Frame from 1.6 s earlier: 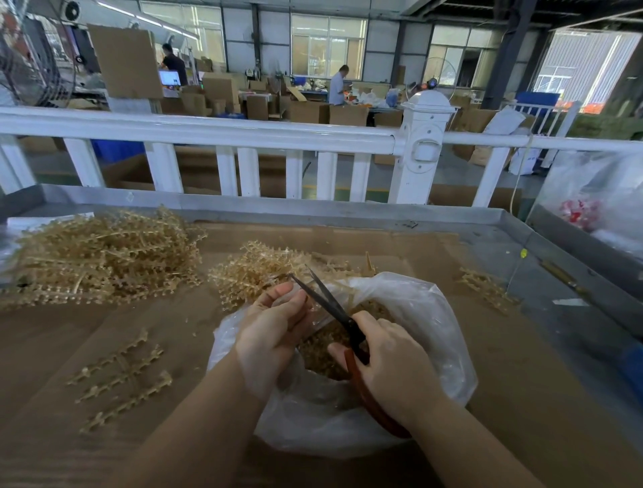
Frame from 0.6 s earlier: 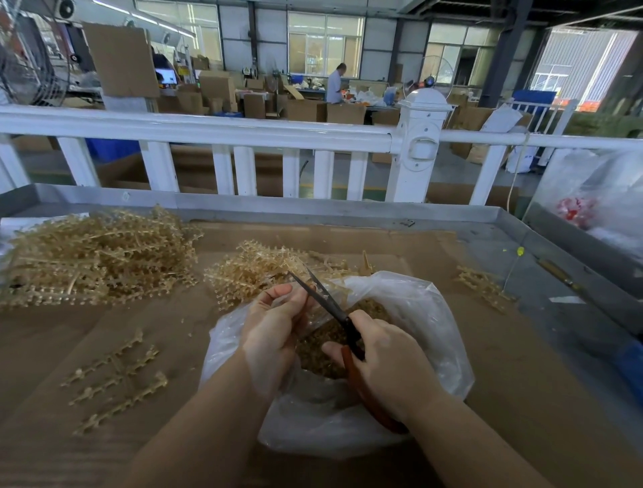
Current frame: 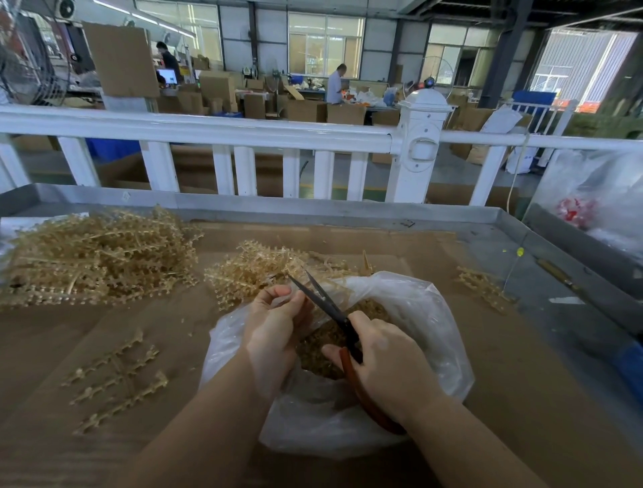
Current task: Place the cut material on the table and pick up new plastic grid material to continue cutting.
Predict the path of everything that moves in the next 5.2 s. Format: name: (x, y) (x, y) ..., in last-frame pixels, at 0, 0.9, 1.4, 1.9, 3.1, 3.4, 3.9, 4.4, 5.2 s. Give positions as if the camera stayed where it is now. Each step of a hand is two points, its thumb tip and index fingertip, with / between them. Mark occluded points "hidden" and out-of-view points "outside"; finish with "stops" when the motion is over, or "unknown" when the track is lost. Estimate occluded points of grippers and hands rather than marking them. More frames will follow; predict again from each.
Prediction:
red-handled scissors: (350, 331) (352, 332) (352, 338) (351, 342) (352, 332) (352, 335) (353, 337) (350, 342) (349, 345)
left hand: (304, 296)/(294, 292) (320, 314)/(307, 290) (319, 319)/(305, 290) (318, 324)/(302, 296) (316, 314)/(295, 299) (317, 314)/(299, 295) (316, 318)/(300, 297) (314, 320)/(295, 301) (312, 325)/(294, 304)
right hand: (324, 344)/(342, 333) (326, 345)/(344, 336) (326, 346)/(349, 343) (326, 350)/(347, 344) (329, 345)/(345, 329) (328, 344)/(346, 336) (328, 344)/(350, 342) (326, 346)/(349, 345) (326, 349)/(344, 346)

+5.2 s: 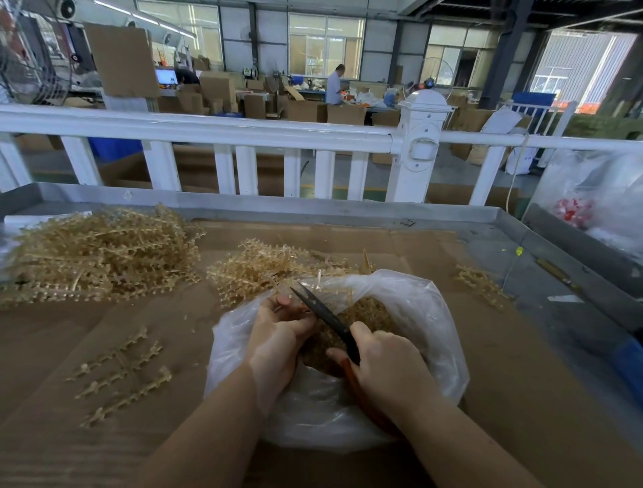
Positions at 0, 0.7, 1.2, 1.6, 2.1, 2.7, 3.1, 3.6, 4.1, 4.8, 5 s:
red-handled scissors: (350, 341) (350, 341) (350, 341) (351, 338) (352, 333) (351, 329) stops
left hand: (313, 322)/(295, 301) (313, 319)/(295, 301) (313, 321)/(295, 303) (315, 320)/(294, 302) (308, 307)/(306, 295) (309, 305)/(306, 295) (310, 305)/(306, 294) (315, 309)/(310, 298) (314, 293)/(307, 295) (308, 300)/(309, 294) (309, 302)/(312, 297)
right hand: (327, 345)/(345, 342) (329, 346)/(343, 332) (330, 341)/(345, 341) (330, 339)/(349, 341) (325, 345)/(347, 340) (329, 337)/(342, 324) (325, 336)/(340, 326) (326, 334)/(345, 335) (329, 326)/(341, 326) (325, 335)/(339, 316) (325, 333)/(339, 312)

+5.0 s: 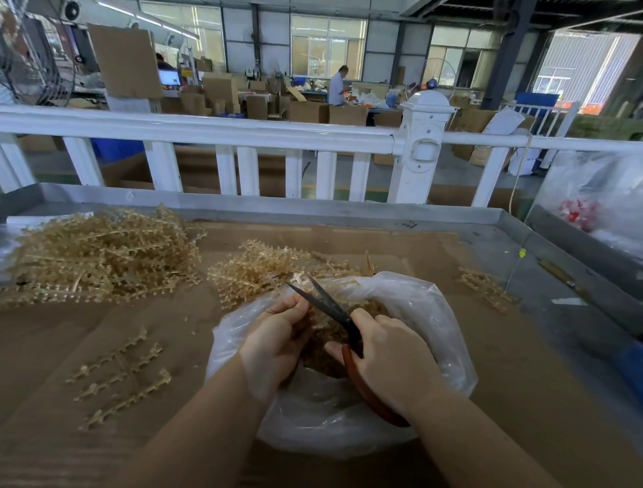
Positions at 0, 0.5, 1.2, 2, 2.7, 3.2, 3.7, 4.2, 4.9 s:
red-handled scissors: (353, 329) (342, 327) (340, 325) (390, 252) (381, 285) (380, 283) (361, 300) (359, 323) (358, 329)
golden plastic grid sprig: (318, 297) (320, 300) (321, 299) (341, 263) (339, 288) (331, 302) (316, 300) (290, 302) (287, 307)
left hand: (310, 304)/(313, 299) (316, 305)/(321, 303) (320, 307)/(319, 306) (316, 284)/(318, 279) (313, 286)/(321, 297) (332, 306)/(338, 311) (344, 315)/(341, 312) (310, 300)/(309, 300) (310, 305)/(310, 301)
right hand: (326, 336)/(340, 315) (316, 327)/(335, 319) (316, 322)/(333, 318) (364, 270)/(366, 253) (361, 305)/(359, 288) (353, 299)/(355, 283) (347, 307)/(344, 291) (336, 330)/(346, 318) (336, 340)/(349, 322)

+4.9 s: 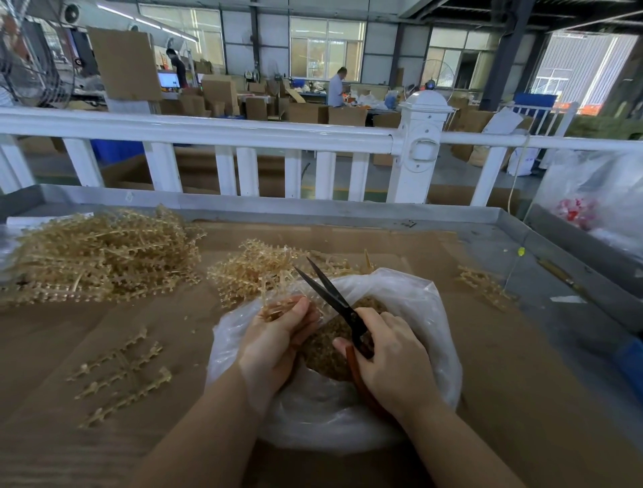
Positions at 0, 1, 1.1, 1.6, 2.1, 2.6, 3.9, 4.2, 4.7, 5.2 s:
red-handled scissors: (358, 326) (352, 332) (352, 332) (354, 332) (354, 331) (353, 330) (358, 313) (362, 282) (362, 286) (369, 287)
golden plastic grid sprig: (287, 305) (276, 300) (277, 300) (275, 299) (276, 298) (272, 297) (279, 285) (308, 283) (313, 280) (308, 284)
left hand: (310, 303)/(310, 299) (299, 298)/(296, 290) (299, 297)/(296, 291) (298, 295)/(295, 290) (300, 297)/(296, 292) (296, 295)/(296, 289) (294, 283)/(292, 278) (330, 295)/(333, 287) (336, 298)/(335, 297) (326, 296)/(289, 288)
right hand: (337, 338)/(349, 320) (332, 344)/(342, 312) (332, 343)/(342, 312) (333, 344)/(343, 310) (333, 344)/(342, 312) (334, 344)/(343, 312) (351, 320)/(343, 300) (330, 287)/(340, 280) (334, 298)/(339, 280) (345, 306)/(345, 288)

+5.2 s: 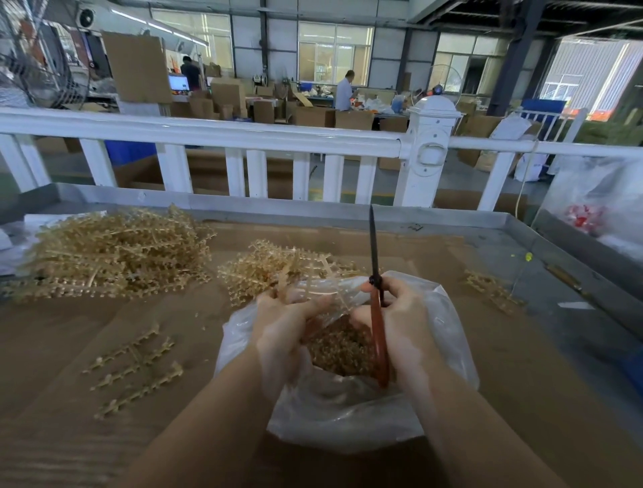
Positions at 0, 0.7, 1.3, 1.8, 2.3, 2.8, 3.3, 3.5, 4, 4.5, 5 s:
red-handled scissors: (377, 289) (387, 293) (378, 293) (371, 293) (372, 296) (375, 290) (362, 318) (359, 319) (356, 324) (360, 329) (371, 297)
golden plastic grid sprig: (316, 285) (334, 291) (323, 275) (320, 267) (334, 288) (334, 288) (315, 300) (313, 301) (316, 301) (318, 294) (337, 288)
left hand: (334, 297)/(297, 288) (337, 291)/(332, 279) (333, 284)/(338, 291) (335, 288)/(334, 289) (335, 293)/(339, 284) (340, 298)/(336, 279) (321, 294)/(314, 269) (318, 296)/(316, 276) (325, 303)/(322, 280) (329, 307)/(320, 284) (351, 329)/(336, 312)
right hand: (352, 307)/(353, 289) (352, 306)/(360, 291) (342, 299)/(351, 280) (331, 303)/(346, 280) (333, 307)/(346, 286) (339, 301)/(350, 281) (333, 320)/(347, 316) (329, 329)/(348, 321) (326, 328)/(344, 329) (335, 327)/(346, 329) (348, 305)/(351, 293)

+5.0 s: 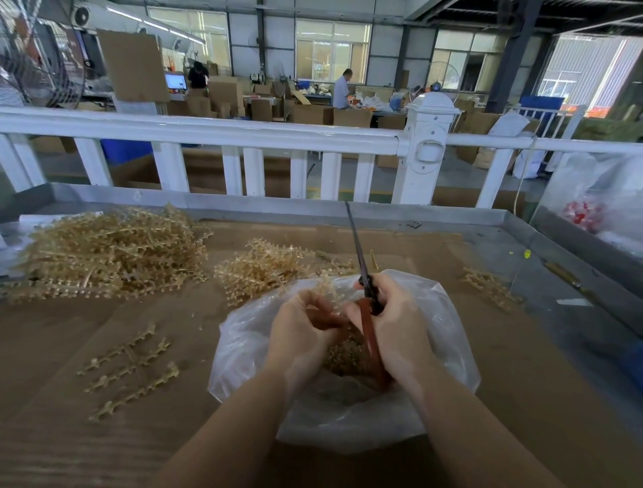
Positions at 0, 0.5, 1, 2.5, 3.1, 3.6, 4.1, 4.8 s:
red-handled scissors: (369, 296) (395, 275) (388, 284) (350, 321) (353, 323) (356, 328) (366, 321) (387, 288)
golden plastic grid sprig: (334, 287) (340, 274) (333, 288) (302, 298) (295, 305) (298, 307) (306, 299) (322, 302)
left hand: (348, 328)/(333, 310) (316, 277)/(296, 265) (313, 283)/(323, 299) (314, 293)/(313, 290) (323, 298)/(323, 298) (325, 306)/(321, 307) (322, 303)/(320, 306) (325, 299)/(338, 303)
right hand: (346, 303)/(349, 291) (358, 285)/(369, 263) (358, 300)/(364, 276) (320, 324)/(339, 320) (327, 321)/(342, 313) (336, 323)/(349, 324) (341, 318)/(354, 320) (374, 294)/(370, 290)

